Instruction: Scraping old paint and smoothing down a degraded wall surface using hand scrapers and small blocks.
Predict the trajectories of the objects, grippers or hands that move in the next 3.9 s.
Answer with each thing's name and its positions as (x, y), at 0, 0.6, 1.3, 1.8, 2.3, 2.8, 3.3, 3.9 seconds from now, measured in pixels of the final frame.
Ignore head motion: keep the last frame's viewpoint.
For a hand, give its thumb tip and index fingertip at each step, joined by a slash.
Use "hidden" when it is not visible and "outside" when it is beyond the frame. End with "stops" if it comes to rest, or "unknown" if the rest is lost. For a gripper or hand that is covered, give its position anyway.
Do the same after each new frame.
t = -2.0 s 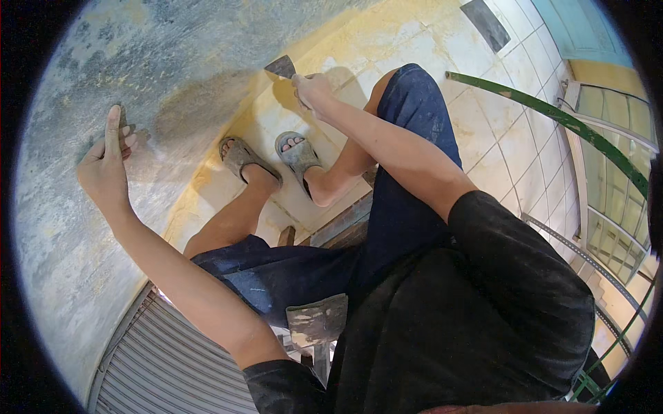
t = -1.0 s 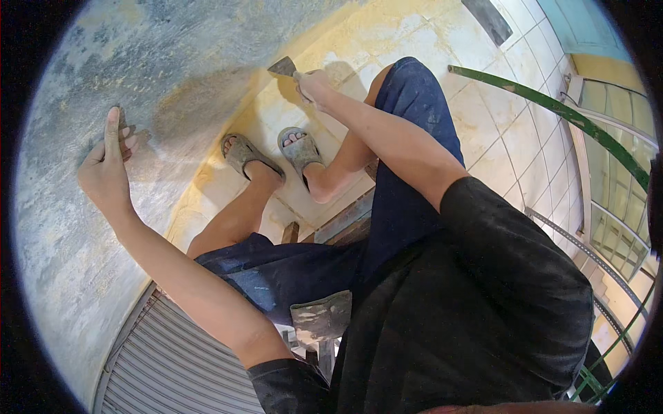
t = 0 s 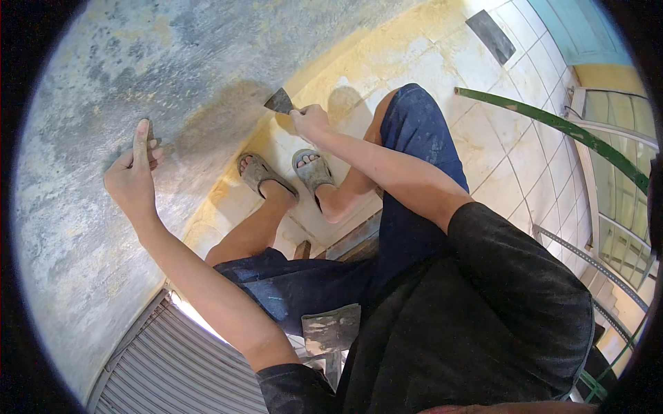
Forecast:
metal hand scraper: (282, 103) (282, 107) (270, 115) (276, 116) (274, 122) (257, 130) (261, 130) (270, 124)
right hand: (292, 112)/(298, 125) (287, 111)/(294, 122) (279, 124)/(286, 127) (282, 122)/(290, 132) (278, 128)/(287, 132) (261, 142)/(261, 145) (264, 145)/(259, 143) (265, 136)/(264, 138)

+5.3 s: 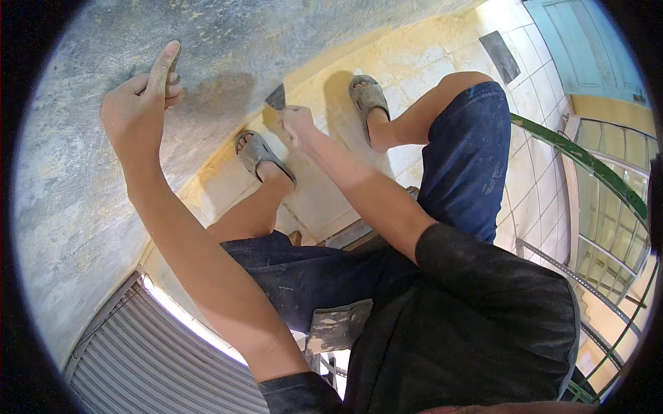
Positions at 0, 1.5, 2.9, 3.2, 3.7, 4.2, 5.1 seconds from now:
metal hand scraper: (278, 100) (285, 97) (285, 95) (283, 94) (286, 92) stops
right hand: (279, 114)/(280, 118) (286, 111)/(285, 114) (288, 107)/(288, 114) (287, 108)/(290, 115) (289, 106)/(291, 111) (293, 108)/(297, 114) (294, 106)/(297, 113)

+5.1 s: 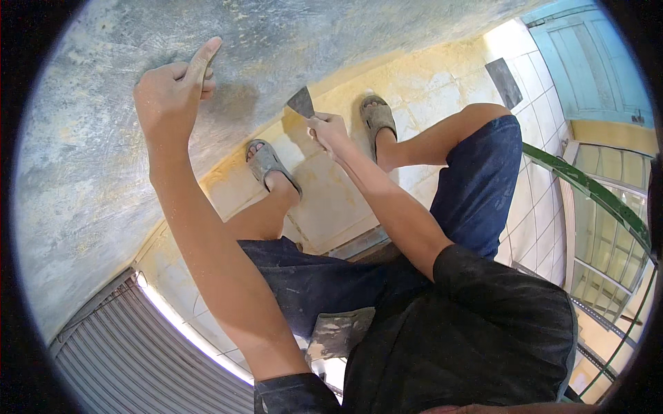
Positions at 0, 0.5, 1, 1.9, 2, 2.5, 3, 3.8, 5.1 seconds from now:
metal hand scraper: (304, 105) (306, 104) (306, 103) (308, 101) (312, 101) (315, 101) (354, 87) (344, 86) (331, 92)
small sanding block: (211, 58) (212, 59) (211, 58) (211, 60) (211, 60) (213, 57) (212, 60) (258, 65) (239, 81)
left hand: (223, 45)/(202, 76) (224, 45)/(203, 77) (224, 47)/(204, 78) (219, 46)/(207, 81) (220, 44)/(205, 81) (221, 48)/(204, 79) (224, 45)/(208, 80) (272, 48)/(239, 79) (246, 71)/(218, 96)
right hand: (308, 119)/(310, 127) (309, 115)/(312, 121) (309, 116)/(312, 120) (312, 113)/(315, 121) (313, 112)/(315, 121) (315, 112)/(319, 116) (360, 94)/(366, 103) (351, 96)/(350, 102) (334, 98)/(334, 102)

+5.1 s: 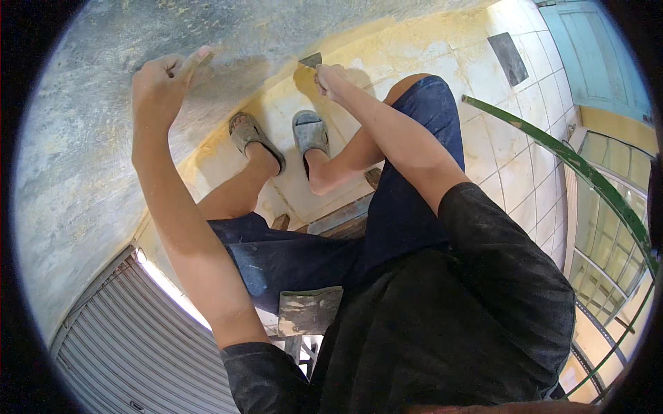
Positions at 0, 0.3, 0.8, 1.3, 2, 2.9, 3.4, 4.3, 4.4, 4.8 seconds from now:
metal hand scraper: (314, 62) (308, 67) (289, 75) (286, 75) (311, 68) (317, 58) (315, 60) (288, 70) (295, 69) (290, 71)
small sanding block: (203, 64) (192, 66) (193, 61) (193, 56) stops
left hand: (208, 54)/(186, 80) (199, 50)/(179, 82) (197, 45)/(179, 74) stops
right hand: (317, 69)/(317, 72) (317, 77)/(316, 83) (300, 82)/(305, 93) (296, 81)/(299, 92) (319, 80)/(316, 81) (323, 70)/(325, 60) (322, 69)/(319, 75) (300, 78)/(305, 89) stops

